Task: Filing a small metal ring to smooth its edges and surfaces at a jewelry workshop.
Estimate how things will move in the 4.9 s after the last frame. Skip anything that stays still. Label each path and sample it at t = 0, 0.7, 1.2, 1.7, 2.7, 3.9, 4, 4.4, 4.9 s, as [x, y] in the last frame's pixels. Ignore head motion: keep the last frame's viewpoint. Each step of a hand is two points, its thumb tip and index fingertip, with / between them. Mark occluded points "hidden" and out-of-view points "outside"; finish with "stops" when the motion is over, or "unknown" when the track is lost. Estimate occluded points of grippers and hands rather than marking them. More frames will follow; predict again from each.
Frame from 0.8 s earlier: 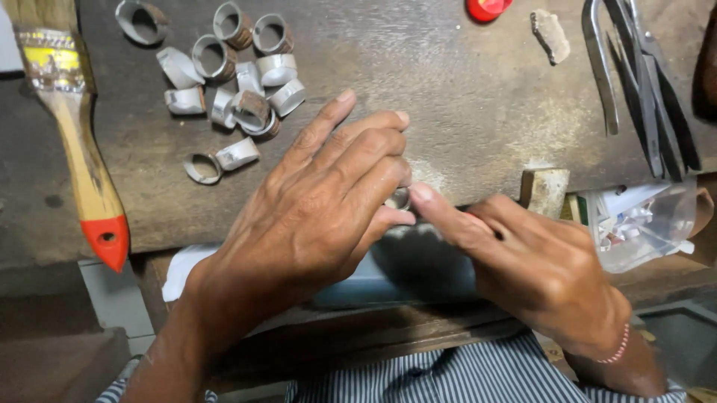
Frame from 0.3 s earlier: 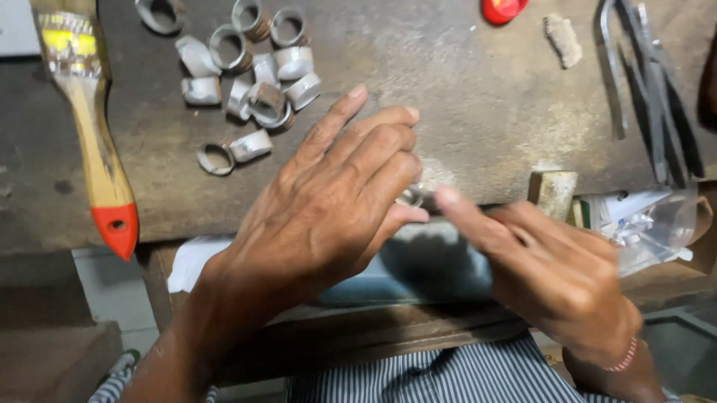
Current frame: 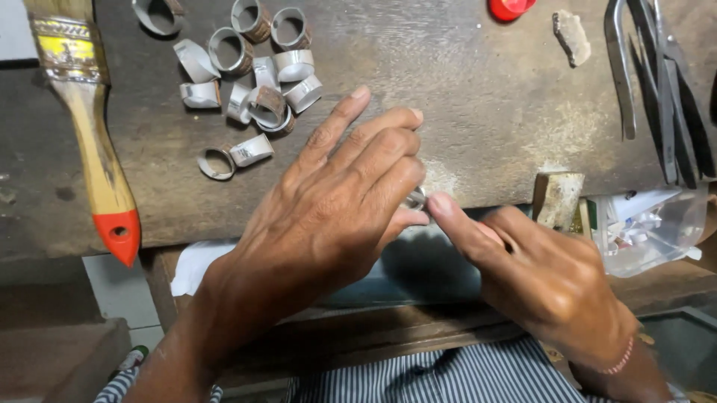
small silver ring: [413, 199] [412, 198] [412, 200] [413, 200] [408, 201] [404, 202] stops
thin metal file with red handle: [428, 201] [436, 209] [434, 204] [432, 199] [421, 193] [437, 203] [439, 212] [425, 202] [431, 213]
left hand: [419, 212]/[405, 190] [419, 207]/[407, 192] [415, 210]/[409, 191] [406, 212]/[409, 193] [407, 204]/[412, 191] [422, 211]/[407, 194] [420, 212]/[405, 197] [409, 204]/[401, 197] [407, 206]/[395, 201]
right hand: [493, 224]/[441, 203] [506, 241]/[456, 216] [502, 224]/[451, 204] [496, 209]/[445, 202] [489, 197]/[432, 195] [502, 242]/[458, 209] [524, 247]/[466, 222] [489, 225]/[445, 200] [511, 245]/[456, 222]

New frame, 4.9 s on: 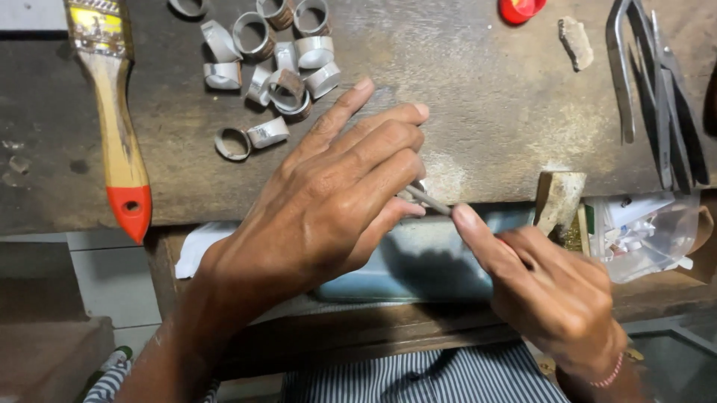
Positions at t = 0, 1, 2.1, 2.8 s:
small silver ring: [410, 193] [428, 189] [476, 214] [484, 234]
thin metal file with red handle: [439, 206] [454, 206] [476, 216] [505, 224]
left hand: [417, 197]/[407, 190] [438, 210]/[432, 174] [480, 235]/[482, 195] [486, 260]/[483, 221]
right hand: [516, 238]/[463, 215] [522, 252]/[485, 211] [487, 239]/[491, 198] [517, 246]/[501, 222]

